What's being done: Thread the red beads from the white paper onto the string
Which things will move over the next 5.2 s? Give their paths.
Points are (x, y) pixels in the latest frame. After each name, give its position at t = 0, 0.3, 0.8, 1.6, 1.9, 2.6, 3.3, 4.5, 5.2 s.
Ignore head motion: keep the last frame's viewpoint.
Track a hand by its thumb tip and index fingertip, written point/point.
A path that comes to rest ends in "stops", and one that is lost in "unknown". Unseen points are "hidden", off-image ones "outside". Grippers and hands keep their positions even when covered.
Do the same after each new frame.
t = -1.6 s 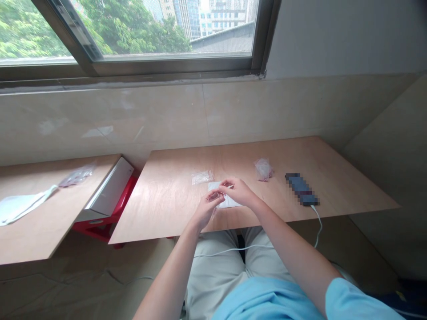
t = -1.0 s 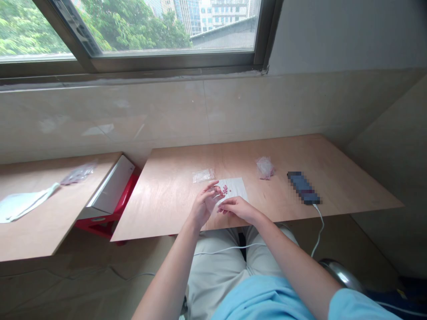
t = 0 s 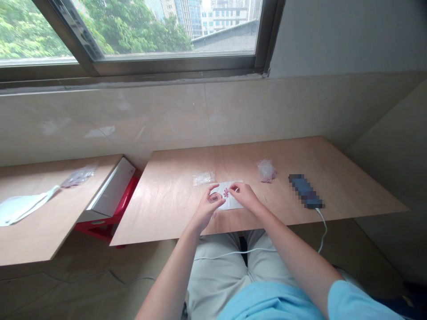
left hand: (225, 200)/(220, 187) (227, 199)/(223, 186) (218, 192)/(219, 183) (221, 194)/(222, 190) unknown
right hand: (230, 190)/(229, 191) (218, 193)/(218, 195) (229, 205)/(224, 206) (223, 210)/(222, 212) (223, 206)/(220, 207) (229, 196)/(229, 196) (226, 185)/(224, 186) (228, 196)/(228, 196) (222, 191)/(222, 191)

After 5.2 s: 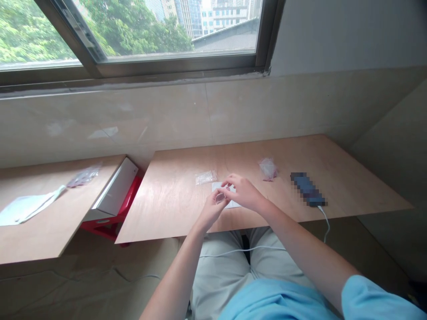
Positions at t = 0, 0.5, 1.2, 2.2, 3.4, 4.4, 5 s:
small clear zip bag: (220, 200) (237, 209) (243, 215) (250, 226) (253, 227) (247, 217) (262, 189)
left hand: (231, 198)/(230, 194) (230, 192)/(240, 188) (234, 204)/(233, 206) (247, 223)/(248, 225) (245, 221)/(245, 224) (236, 214)/(236, 218) (236, 215)/(235, 206)
right hand: (224, 189)/(224, 189) (247, 206)/(241, 210) (250, 210)/(245, 215) (251, 222)/(250, 225) (255, 219)/(254, 221) (258, 212)/(257, 215) (264, 188)/(261, 189)

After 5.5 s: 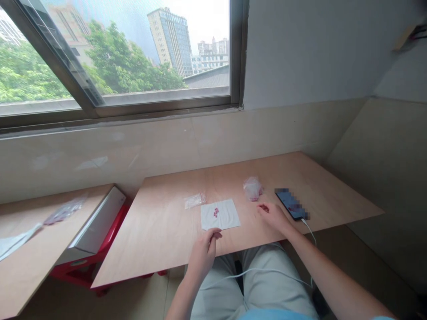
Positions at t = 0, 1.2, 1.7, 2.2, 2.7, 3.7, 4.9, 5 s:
small clear zip bag: hidden (205, 203) (229, 249) (222, 239) (207, 224) stops
left hand: (215, 237)/(222, 234) (214, 207)/(213, 198) (239, 257)/(239, 245) (227, 247)/(226, 237) (212, 223)/(210, 217) stops
right hand: (260, 208)/(257, 208) (245, 233)/(237, 224) (246, 259)/(234, 259) (233, 254)/(218, 248) (243, 228)/(237, 229) (220, 210)/(219, 211) (220, 208)/(218, 209) (220, 204)/(219, 205)

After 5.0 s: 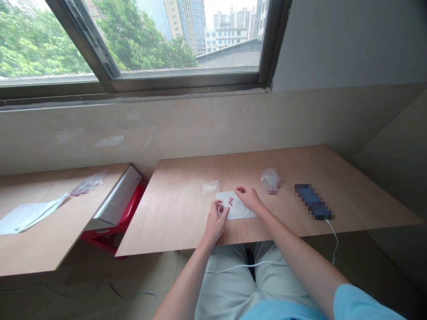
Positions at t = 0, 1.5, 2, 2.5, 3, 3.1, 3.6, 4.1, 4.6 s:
small clear zip bag: (221, 211) (219, 217) (220, 216) (219, 216) (222, 219) stops
left hand: (228, 208)/(224, 204) (222, 203)/(224, 203) (223, 206)/(224, 204) (226, 208)/(225, 206) (225, 207)/(224, 205) (225, 207)/(224, 205) (227, 209)/(226, 207) (230, 210)/(229, 208) (231, 211)/(230, 210)
right hand: (236, 191)/(235, 192) (238, 197)/(233, 196) (233, 197)/(229, 199) (224, 198)/(220, 196) (237, 203)/(234, 202) (237, 203)/(233, 202) (234, 199)/(234, 200) (224, 201)/(223, 202) (222, 209)/(221, 211)

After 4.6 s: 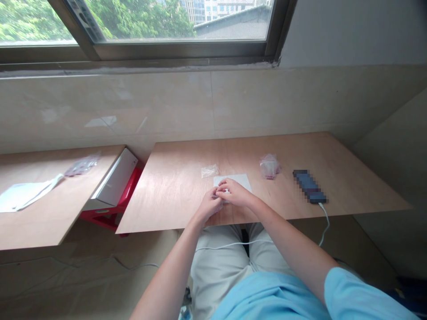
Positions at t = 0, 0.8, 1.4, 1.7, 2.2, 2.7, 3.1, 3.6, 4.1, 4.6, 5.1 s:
small clear zip bag: (218, 202) (221, 203) (236, 202) (250, 216) (255, 213) (252, 213) (254, 212) (255, 213) (257, 212) (255, 211) (252, 207)
left hand: (228, 194)/(227, 193) (224, 191)/(228, 191) (232, 187)/(242, 187) (247, 198)/(257, 194) (246, 202)/(247, 204) (246, 203)/(245, 205) (249, 207)/(249, 208) (253, 210)/(252, 211) (254, 211)/(254, 213) (250, 206)/(250, 208) (246, 204)/(246, 207)
right hand: (218, 192)/(217, 194) (245, 195)/(246, 204) (249, 193)/(253, 207) (258, 200)/(256, 211) (255, 205)/(253, 209) (255, 209)/(251, 210) (255, 209)/(252, 207) (256, 209)/(254, 209) (256, 209)/(254, 210) (259, 203)/(257, 203) (261, 200)/(260, 200)

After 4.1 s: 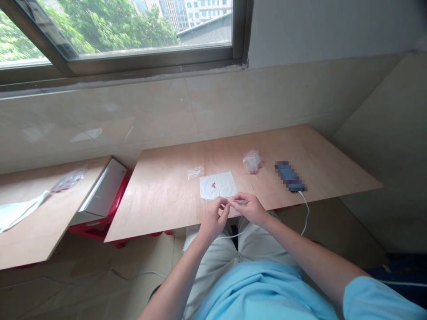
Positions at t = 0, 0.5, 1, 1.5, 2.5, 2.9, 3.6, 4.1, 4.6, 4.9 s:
small clear zip bag: (234, 207) (232, 206) (230, 203) (231, 205) (233, 202) (249, 168) hidden hidden hidden hidden
small clear zip bag: (195, 172) (195, 172) (195, 172) (195, 172) (195, 172) (195, 172) (198, 169) (198, 167) (226, 191) (228, 202)
left hand: (230, 206)/(231, 208) (226, 202)/(227, 204) (222, 200)/(223, 203) (226, 203)/(227, 201) (221, 203)/(222, 206) (217, 203)/(219, 206) (202, 174)/(200, 166) (204, 171)/(202, 162) (226, 199)/(227, 182) (230, 210)/(232, 193)
right hand: (232, 204)/(232, 206) (235, 198)/(235, 199) (237, 195)/(238, 196) (235, 199)/(235, 201) (239, 194)/(239, 195) (256, 163)/(256, 163) (243, 193)/(240, 194) (242, 191)/(240, 193) (234, 198)/(232, 194) (230, 204)/(230, 206)

